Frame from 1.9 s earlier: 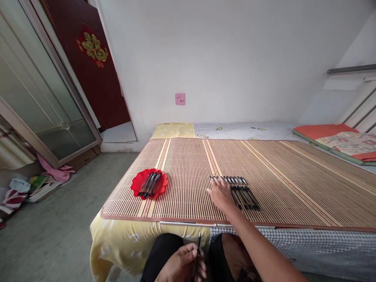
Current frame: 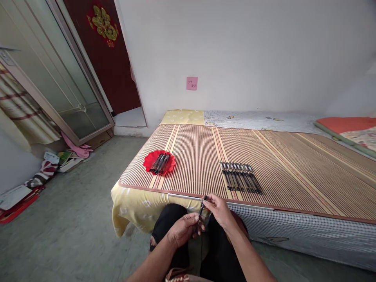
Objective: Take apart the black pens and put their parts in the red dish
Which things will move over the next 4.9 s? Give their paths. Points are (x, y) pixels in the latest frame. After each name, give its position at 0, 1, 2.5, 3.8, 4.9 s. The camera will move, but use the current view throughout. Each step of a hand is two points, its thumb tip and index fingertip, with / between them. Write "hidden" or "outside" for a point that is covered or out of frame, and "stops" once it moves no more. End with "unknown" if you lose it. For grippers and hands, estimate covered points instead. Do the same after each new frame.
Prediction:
black pen: (199, 218) (199, 223) (163, 165) hidden hidden
left hand: (199, 216)/(204, 221) (199, 220)/(200, 225) (170, 180)/(169, 184) (188, 210)/(188, 217) (188, 210)/(188, 217)
right hand: (202, 200)/(203, 201) (200, 210)/(199, 215) (191, 213)/(193, 218) (219, 181)/(221, 177) (222, 183)/(219, 182)

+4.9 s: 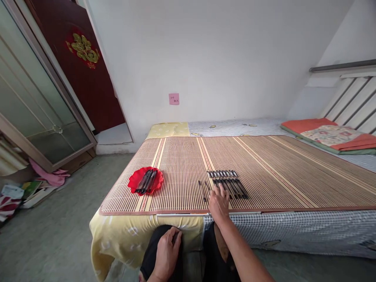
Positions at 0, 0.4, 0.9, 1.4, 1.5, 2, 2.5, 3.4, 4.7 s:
black pen barrel: (202, 191) (204, 190) (177, 218) (173, 220) (174, 220) (184, 230) (187, 233) (188, 235) (190, 240)
thin pen refill: (207, 190) (207, 190) (207, 190) (208, 190) (206, 190) (206, 196) (208, 198) (190, 220) hidden
left hand: (180, 231)/(181, 239) (180, 231)/(181, 239) (177, 224)/(183, 223) (176, 221)/(182, 218) (176, 221)/(182, 217) (183, 229)/(192, 232) (186, 233)/(195, 237) (188, 234)/(199, 239) (191, 238)/(201, 246)
right hand: (211, 194)/(209, 193) (207, 194)/(206, 194) (184, 226)/(180, 226) (209, 190)/(210, 192) (207, 193)/(207, 196) (206, 194)/(205, 197) (205, 205)/(202, 208) (199, 205)/(189, 203) (194, 209)/(186, 211)

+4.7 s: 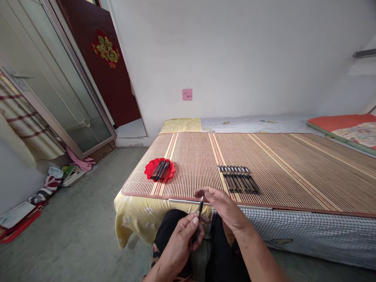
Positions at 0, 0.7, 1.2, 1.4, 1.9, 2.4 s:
black pen barrel: (198, 218) (198, 221) (187, 213) (184, 211) stops
clear and black pen cap: (220, 169) (220, 169) (220, 169) (220, 169) (220, 169) (198, 183)
left hand: (199, 216)/(207, 225) (201, 218)/(208, 226) (192, 214)/(190, 218) (188, 212)/(186, 218) (187, 211)/(189, 215) (186, 212)/(190, 213)
right hand: (203, 192)/(195, 194) (198, 198)/(196, 202) (195, 192)/(194, 190) (210, 178)/(213, 171) (217, 172)/(213, 170) (199, 187)/(199, 188)

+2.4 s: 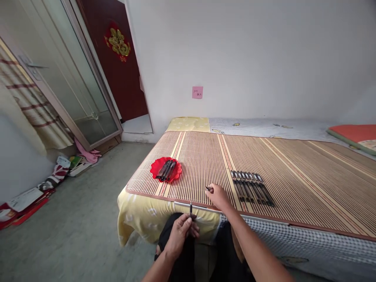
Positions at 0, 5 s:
left hand: (193, 218)/(196, 219) (209, 262)/(206, 262)
right hand: (207, 192)/(207, 192) (194, 271)/(193, 272)

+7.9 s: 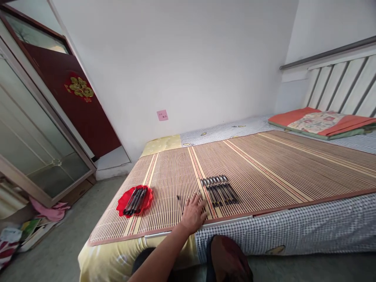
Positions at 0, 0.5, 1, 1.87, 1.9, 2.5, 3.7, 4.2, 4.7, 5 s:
black pen barrel: (180, 206) (172, 203) (166, 194) (165, 183) (164, 183) (164, 182) (165, 183) (166, 184) (171, 182) (170, 182)
thin pen refill: hidden (182, 202) (182, 198) (172, 176) (171, 177) (171, 178) (178, 166) (174, 170) (174, 174) hidden
left hand: (205, 212)/(206, 202) (181, 209)/(181, 204) (168, 190)/(166, 195) (171, 183)/(172, 187) (170, 183)/(172, 187) (170, 183)/(170, 189) (168, 181)/(172, 180) (169, 182)/(173, 181) (170, 180)/(176, 183) (172, 181)/(177, 183)

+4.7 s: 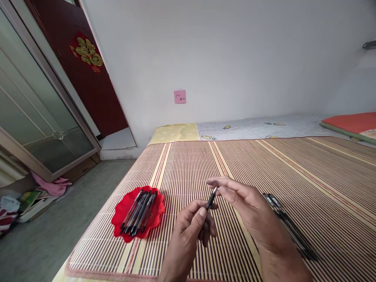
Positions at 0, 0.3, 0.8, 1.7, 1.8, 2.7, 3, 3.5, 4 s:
black pen barrel: (207, 208) (212, 214) (213, 210) (215, 214) (214, 221) (218, 223) (217, 219) (202, 208) (200, 208)
clear and black pen cap: hidden hidden hidden hidden hidden hidden hidden (239, 199) (228, 196)
left hand: (206, 205)/(215, 209) (213, 210)/(219, 212) (214, 209)/(219, 212) (216, 211)/(219, 217) (211, 209)/(227, 220) (225, 223)/(222, 234) (230, 223)/(215, 229) (210, 208)/(203, 214) (208, 208)/(202, 216)
right hand: (219, 185)/(208, 182) (218, 186)/(214, 193) (224, 182)/(216, 185) (218, 186)/(219, 195) (220, 186)/(221, 195) (220, 188)/(221, 195) (219, 187)/(219, 195) (243, 194)/(236, 195) (229, 199)/(229, 198)

